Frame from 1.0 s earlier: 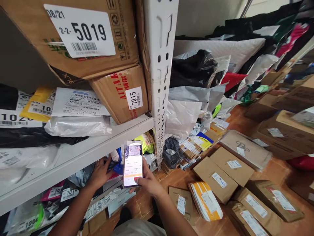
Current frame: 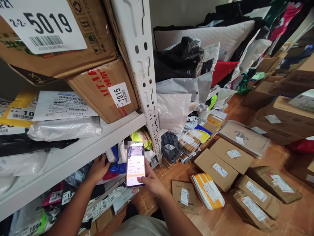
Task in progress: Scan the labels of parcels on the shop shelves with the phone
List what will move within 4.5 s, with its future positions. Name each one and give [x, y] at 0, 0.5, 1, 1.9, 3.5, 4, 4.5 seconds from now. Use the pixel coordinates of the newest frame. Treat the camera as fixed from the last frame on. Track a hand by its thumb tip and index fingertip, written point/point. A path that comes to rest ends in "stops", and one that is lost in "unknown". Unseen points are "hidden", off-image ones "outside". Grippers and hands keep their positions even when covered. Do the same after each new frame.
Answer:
smartphone with lit screen: [135, 165] [136, 166] [136, 167] [131, 172] [130, 170] [132, 170] [135, 173]
right hand: [137, 182]/[138, 154] [139, 183]/[139, 154] [138, 186]/[139, 156] [132, 191]/[134, 160] [132, 189]/[133, 160] [133, 189]/[134, 160] [137, 191]/[140, 159]

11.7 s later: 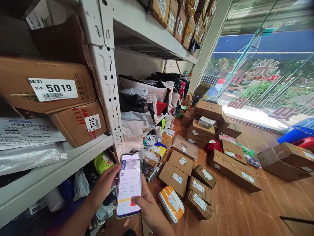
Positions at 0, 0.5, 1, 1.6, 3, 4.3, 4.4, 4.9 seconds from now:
smartphone with lit screen: [130, 185] [136, 187] [137, 203] outside outside outside outside outside
left hand: [123, 165]/[127, 166] [132, 159]/[132, 170] unknown
right hand: [131, 201]/[131, 172] [138, 202]/[137, 172] [141, 229]/[140, 186] unknown

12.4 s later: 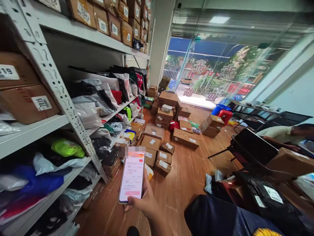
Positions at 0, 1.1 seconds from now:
smartphone with lit screen: [132, 177] [117, 190]
right hand: [128, 201]/[140, 165] [120, 190]/[115, 187]

